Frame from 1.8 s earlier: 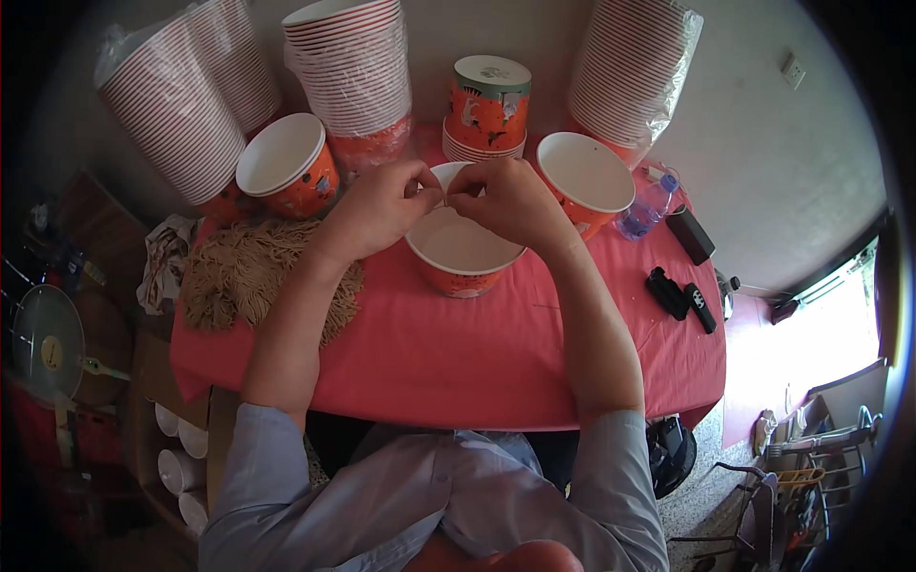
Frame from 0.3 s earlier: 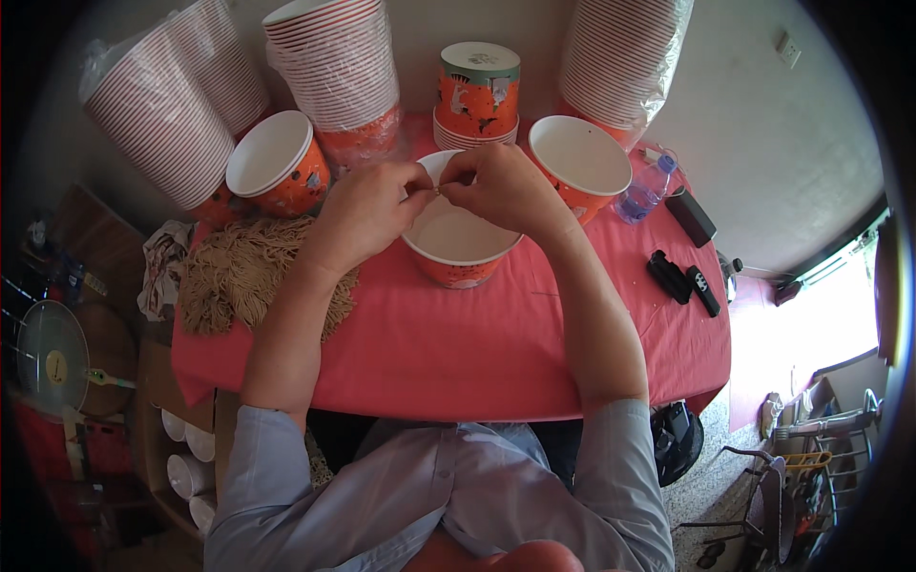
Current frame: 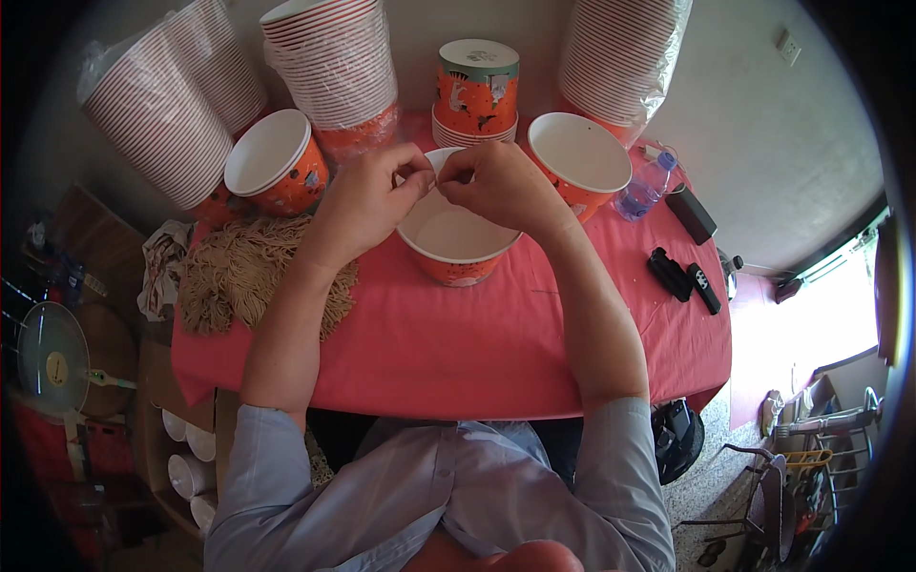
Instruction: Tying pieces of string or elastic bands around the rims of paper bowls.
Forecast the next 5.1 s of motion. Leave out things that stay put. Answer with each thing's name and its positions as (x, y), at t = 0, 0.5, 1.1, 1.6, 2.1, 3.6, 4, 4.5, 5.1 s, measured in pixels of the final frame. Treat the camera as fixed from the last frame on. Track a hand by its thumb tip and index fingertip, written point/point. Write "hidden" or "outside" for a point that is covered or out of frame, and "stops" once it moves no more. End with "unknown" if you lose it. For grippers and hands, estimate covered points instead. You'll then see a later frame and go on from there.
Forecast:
orange paper bowl: (458, 233) (458, 233) (458, 233) (458, 233) (458, 233) (430, 247) (446, 252) (444, 246) (437, 245)
piece of tan string: (435, 186) (436, 178) (457, 212) (456, 178) (442, 158) (413, 194) (389, 205) (396, 195) (394, 182)
left hand: (426, 177)/(424, 175) (419, 170)/(416, 172) (412, 181)/(410, 165) (461, 196)/(464, 189) (438, 166)/(438, 171) (372, 222)/(373, 221) (388, 231)/(392, 227) (389, 238)/(401, 226) (389, 226)/(399, 231)
right hand: (450, 187)/(449, 183) (464, 185)/(459, 184) (461, 190)/(455, 189) (465, 154)/(449, 145) (452, 167)/(450, 168) (446, 165)/(435, 155) (407, 190)/(389, 187) (425, 176)/(405, 179) (441, 178)/(425, 179)

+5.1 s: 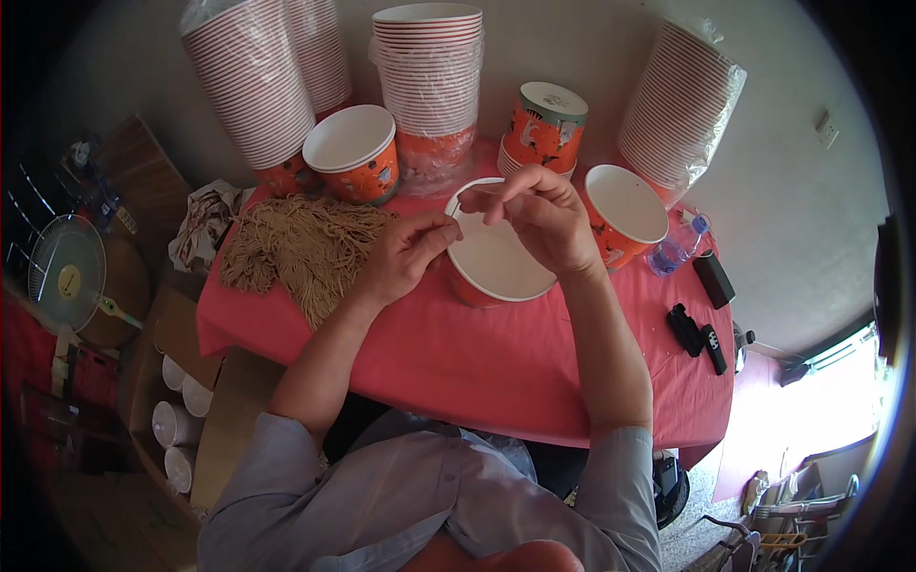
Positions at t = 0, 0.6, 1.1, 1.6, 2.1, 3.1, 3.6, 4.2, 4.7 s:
orange paper bowl: (499, 253) (495, 251) (495, 252) (493, 254) (495, 262) (482, 246) (550, 118) (557, 100) (542, 125)
piece of tan string: (469, 193) (479, 190) (477, 192) (483, 190) (466, 232) (493, 249) hidden hidden hidden
left hand: (453, 231)/(459, 239) (438, 230)/(461, 230) (440, 227)/(449, 230) (444, 234)/(449, 235) (432, 236)/(443, 220) (438, 230)/(431, 228) (404, 195)/(410, 195) (458, 244)/(461, 234) (470, 255)/(472, 245)
right hand: (513, 198)/(501, 195) (527, 192)/(511, 190) (525, 199)/(510, 200) (530, 199)/(516, 196) (516, 221)/(500, 217) (534, 298)/(536, 262) (611, 141)/(605, 148) (601, 77)/(590, 113) (580, 96)/(596, 111)

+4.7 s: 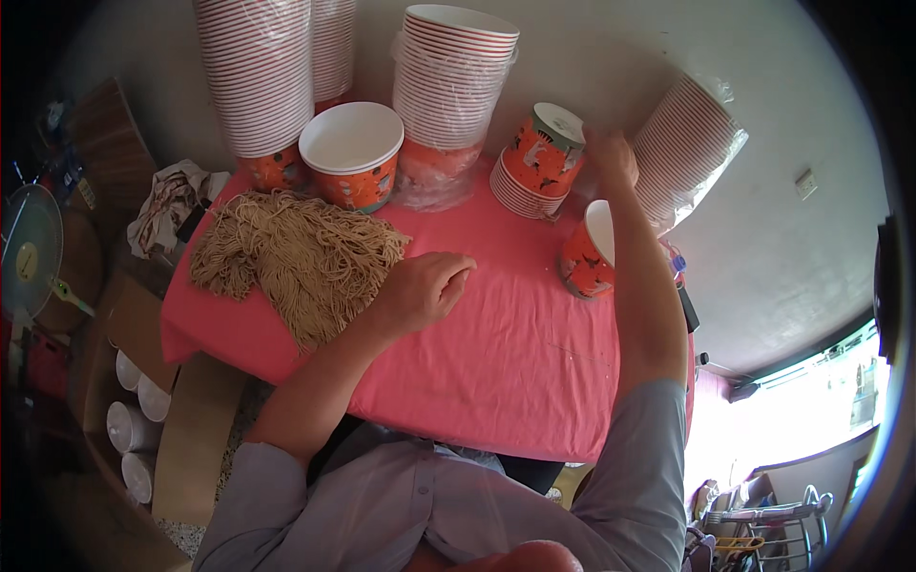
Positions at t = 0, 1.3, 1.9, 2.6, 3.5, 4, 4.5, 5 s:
orange paper bowl: hidden (449, 23) (472, 108) (498, 241) (503, 264) (505, 273) stops
left hand: (464, 276)/(467, 266) (429, 60)/(444, 32) (427, 51)/(443, 24) (214, 456)/(239, 452) (339, 481)/(321, 479) (371, 457)/(345, 458) (329, 268)/(334, 255) (371, 233)/(368, 226)
right hand: (577, 124)/(587, 139) (478, 36)/(474, 29) outside (518, 304)/(520, 301) (524, 316)/(519, 308) (520, 326)/(519, 312) (521, 335)/(518, 320) (512, 320)/(517, 310)

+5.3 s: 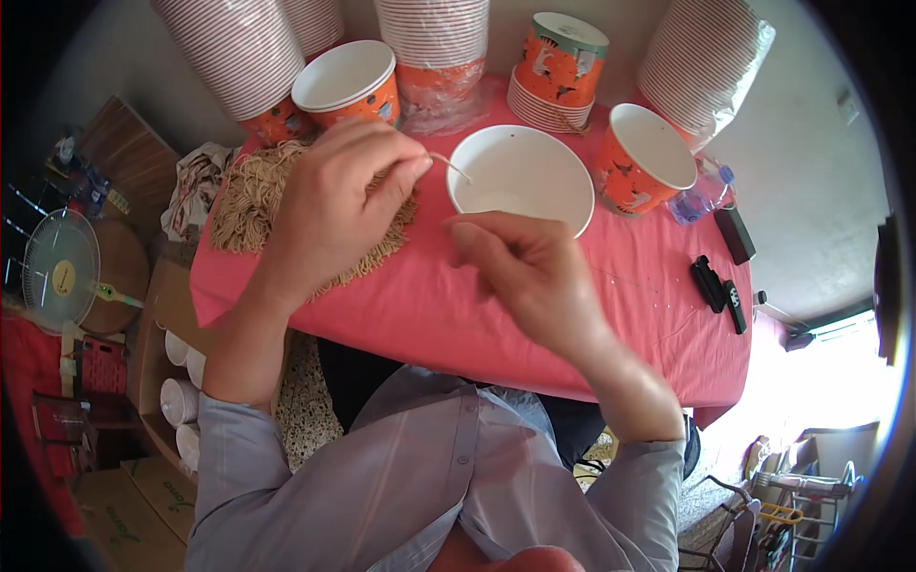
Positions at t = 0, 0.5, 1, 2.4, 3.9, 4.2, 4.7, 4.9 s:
orange paper bowl: (520, 182) (520, 182) (520, 182) (518, 169) (522, 174) (522, 174) (498, 168) (497, 168)
piece of tan string: (445, 162) (520, 221) (612, 268) (544, 266) stops
left hand: (423, 167)/(412, 157) (484, 278)/(493, 257) (524, 319)/(536, 292) (507, 200)/(516, 169) (515, 158)/(503, 155) (539, 213)/(540, 186) (518, 210)/(519, 184) (519, 208)/(520, 183)
right hand: (465, 229)/(453, 239) (519, 245)/(499, 248) (628, 271)/(617, 271) (532, 182)/(524, 187) (534, 198)/(527, 201) (551, 195)/(543, 197) (539, 205)/(532, 202) (538, 208)/(534, 204)

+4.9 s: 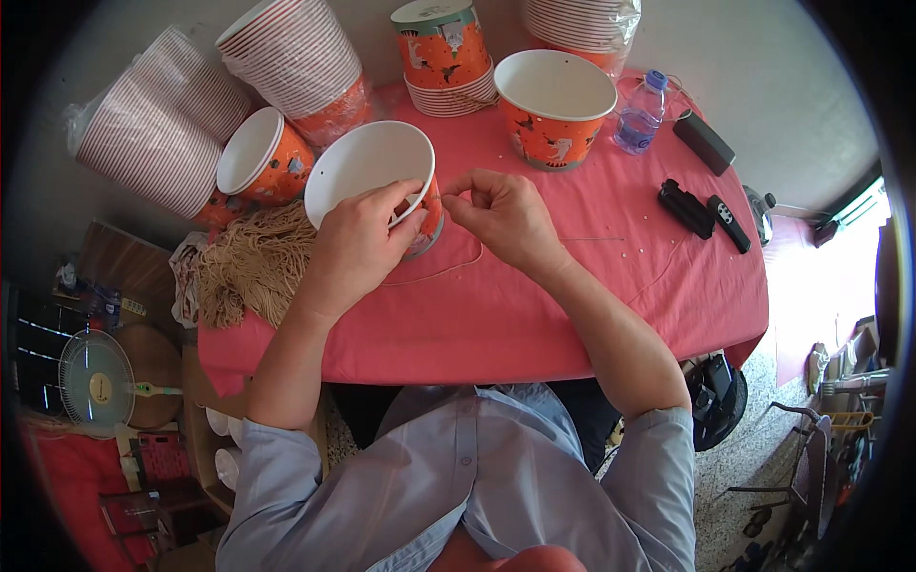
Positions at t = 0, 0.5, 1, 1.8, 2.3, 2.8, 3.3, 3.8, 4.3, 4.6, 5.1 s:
piece of tan string: (475, 259) (476, 259) (474, 258) (474, 259) (473, 259) (474, 258) (474, 260) (470, 260) (473, 258) (411, 159) (432, 116)
left hand: (422, 213)/(419, 187) (422, 215)/(422, 183) (428, 212)/(428, 195) (424, 219)/(420, 216) (426, 216)/(420, 203) (403, 184)/(400, 181) (408, 190)/(414, 183) (410, 190)/(422, 181) (380, 163)/(377, 166) (369, 134)/(371, 133) (409, 115)/(429, 103)
right hand: (449, 203)/(448, 200) (449, 202)/(449, 197) (450, 207)/(449, 207) (444, 219)/(438, 213) (443, 220)/(436, 213) (454, 205)/(454, 206) (447, 201)/(448, 200) (439, 200)/(439, 196) (449, 199)/(450, 198) (454, 180)/(454, 163) (437, 113)/(427, 114)

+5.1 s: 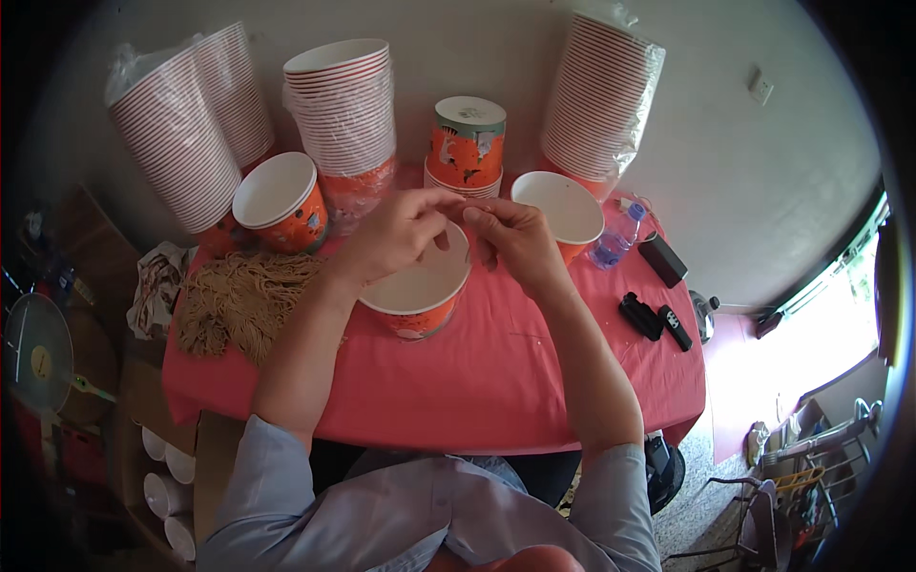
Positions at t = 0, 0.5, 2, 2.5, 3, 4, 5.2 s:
piece of tan string: (462, 216) (466, 233) (477, 246) (473, 231) (476, 239) (471, 248) (470, 250)
left hand: (446, 212)/(462, 204) (478, 235)/(483, 241) (467, 239)/(471, 249) (465, 229)/(471, 234) (463, 246)/(472, 239) (464, 235)/(471, 241) (470, 232)/(470, 241)
right hand: (467, 215)/(455, 212) (468, 212)/(454, 221) (499, 244)/(500, 234) (494, 213)/(497, 210) (489, 224)/(491, 220) (473, 241)/(473, 232) (481, 248)/(473, 236)

